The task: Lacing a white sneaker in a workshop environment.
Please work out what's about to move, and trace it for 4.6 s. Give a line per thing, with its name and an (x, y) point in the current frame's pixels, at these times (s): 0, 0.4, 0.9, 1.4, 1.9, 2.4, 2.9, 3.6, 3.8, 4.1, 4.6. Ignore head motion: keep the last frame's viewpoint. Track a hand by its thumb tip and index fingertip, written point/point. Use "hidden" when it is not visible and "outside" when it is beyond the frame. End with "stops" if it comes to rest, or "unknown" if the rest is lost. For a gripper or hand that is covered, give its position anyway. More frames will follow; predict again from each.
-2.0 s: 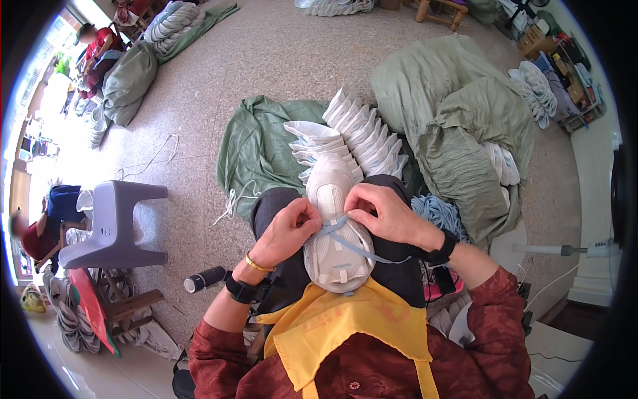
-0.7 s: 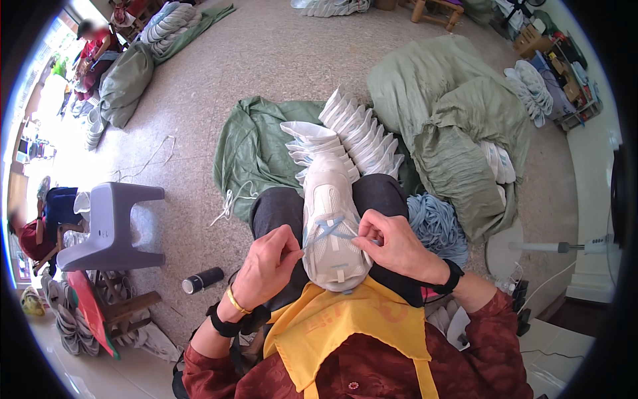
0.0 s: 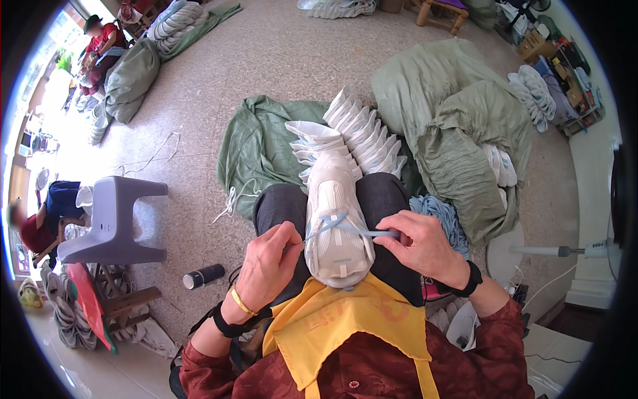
left hand: (298, 244)/(293, 243) (321, 251)/(316, 248) (316, 240)/(311, 234) (294, 257)/(291, 254) (268, 257)/(264, 255) (184, 249)/(183, 251) (124, 254)/(122, 254) (101, 254)/(100, 255) (97, 244)/(97, 243) (137, 240)/(138, 241) (279, 271)/(272, 268)
right hand: (384, 235)/(384, 228) (350, 222)/(344, 216) (349, 221)/(343, 214) (359, 230)/(360, 222) (413, 217)/(408, 211) (485, 206)/(481, 199) (526, 210)/(522, 203) (544, 214)/(542, 211) (533, 202)/(532, 202) (508, 184)/(502, 186) (377, 223)/(370, 221)

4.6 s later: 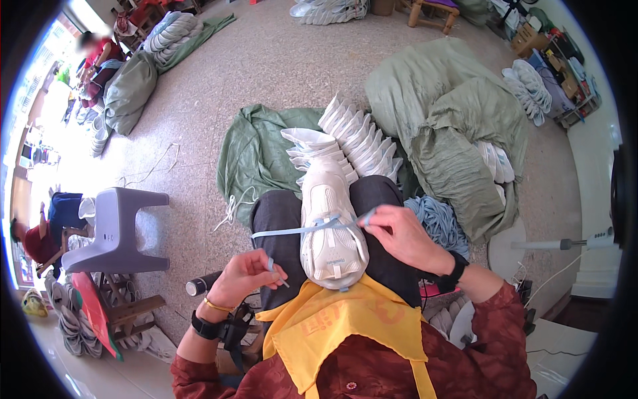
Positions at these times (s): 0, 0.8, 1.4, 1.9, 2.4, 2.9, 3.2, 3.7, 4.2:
left hand: (277, 274)/(270, 272) (297, 236)/(284, 236) (304, 222)/(289, 225) (307, 226)/(298, 227) (310, 223)/(293, 223) (314, 229)/(304, 227) (325, 232)/(309, 226) (316, 239)/(305, 227) (312, 235)/(305, 225)
right hand: (371, 225)/(364, 223) (352, 215)/(347, 211) (350, 217)/(350, 214) (350, 217)/(350, 214) (350, 216)/(354, 211) (354, 231)/(354, 223) (358, 227)/(357, 221) (358, 234)/(351, 228) (351, 231)/(345, 224)

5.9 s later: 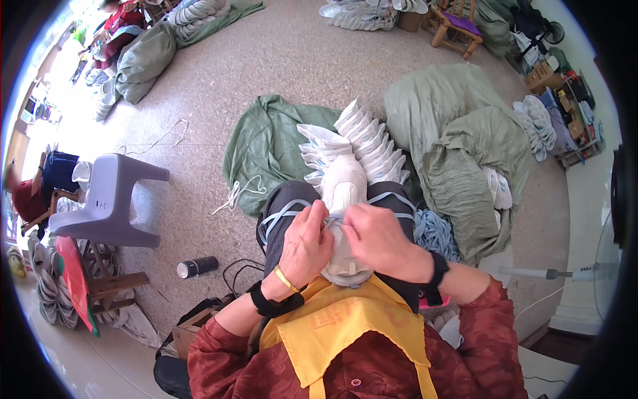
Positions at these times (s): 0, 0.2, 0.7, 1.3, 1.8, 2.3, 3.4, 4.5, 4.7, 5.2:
light blue shoelace: (336, 217) (346, 222) (354, 213) (344, 224) (345, 222) (345, 222) (346, 224) stops
left hand: (324, 228)/(325, 218) (324, 219)/(326, 212) (345, 222)/(344, 221) (180, 244)/(177, 250) (315, 224)/(313, 216) (323, 226)/(315, 232) (332, 234)/(324, 225) (250, 278)/(233, 268) (237, 276)/(219, 266) (250, 270)/(242, 264)
right hand: (347, 226)/(351, 224) (387, 237)/(396, 235) (368, 204)/(373, 205) (508, 215)/(510, 220) (387, 225)/(384, 219) (392, 247)/(393, 248) (368, 225)/(366, 216) (361, 233)/(362, 217) (366, 233)/(366, 219) (373, 239)/(377, 232)

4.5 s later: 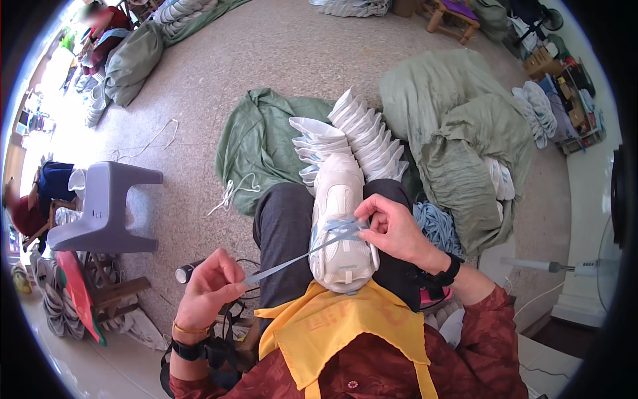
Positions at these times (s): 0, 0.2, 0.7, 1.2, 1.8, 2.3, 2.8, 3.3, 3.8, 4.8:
left hand: (245, 289)/(226, 280) (231, 287)/(212, 279) (245, 278)/(236, 273) (244, 270)/(233, 264) (245, 247)/(236, 247) (237, 255)/(232, 253) (185, 246)/(183, 248) (122, 238)/(120, 240) (111, 233)/(111, 233) (281, 258)/(274, 256)
right hand: (359, 235)/(360, 219) (364, 235)/(364, 221) (371, 243)/(375, 234) (358, 248)/(363, 242) (357, 239)/(359, 234) (403, 237)/(403, 234) (479, 224)/(480, 221) (504, 227)/(503, 225) (504, 224)/(503, 226) (368, 224)/(365, 222)

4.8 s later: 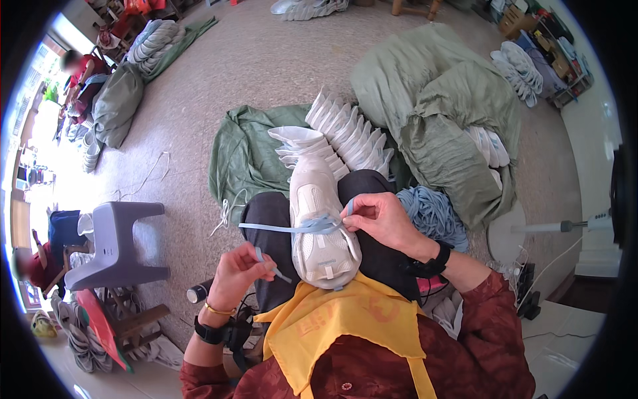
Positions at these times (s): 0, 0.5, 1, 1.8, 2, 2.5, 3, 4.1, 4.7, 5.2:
light blue shoelace: (319, 225) (319, 225) (319, 225) (320, 225) (321, 224) (321, 224) (320, 223) (297, 228) (299, 226) (274, 221)
white sneaker: (322, 224) (321, 223) (321, 225) (320, 223) (321, 223) (321, 224) (320, 223) (307, 220) (323, 218) (334, 216)
left hand: (269, 263)/(262, 263) (281, 251)/(271, 247) (287, 235)/(271, 233) (298, 238)/(282, 239) (299, 234)/(283, 235) (301, 236)/(285, 236) (298, 234)/(282, 235) (293, 254)/(282, 249) (300, 246)/(294, 240) (325, 232)/(315, 227)
right hand: (347, 218)/(345, 217) (345, 217)/(344, 214) (348, 222)/(348, 219) (351, 220)/(352, 218) (352, 220)/(354, 215) (350, 221)/(350, 213) (353, 226)/(350, 219) (304, 254)/(298, 245) (304, 239)/(307, 234) (327, 225)/(334, 225)

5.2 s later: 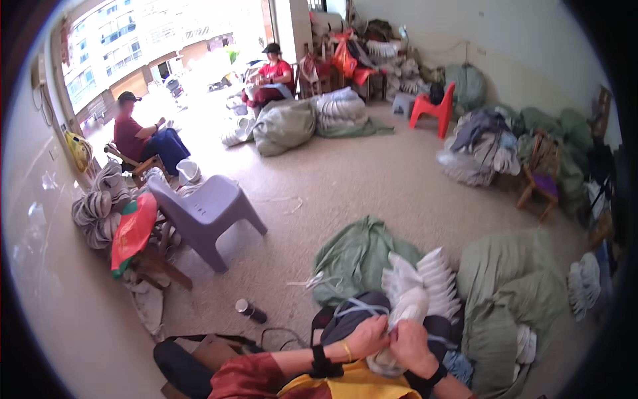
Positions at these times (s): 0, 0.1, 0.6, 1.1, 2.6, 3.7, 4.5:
light blue shoelace: (359, 308) (359, 307) (373, 320) (373, 322) (391, 327) stops
left hand: (389, 334)/(384, 327) (383, 334)/(378, 327) (374, 331)/(369, 324) (368, 330)/(369, 325) (322, 299)/(316, 306) (376, 329)/(374, 323) (346, 339)/(341, 335)
right hand: (392, 331)/(396, 333) (385, 333)/(390, 334) (376, 327)/(378, 324) (375, 329)/(377, 329) (473, 347)/(474, 352) (439, 359)/(438, 362) (407, 334)/(407, 329)

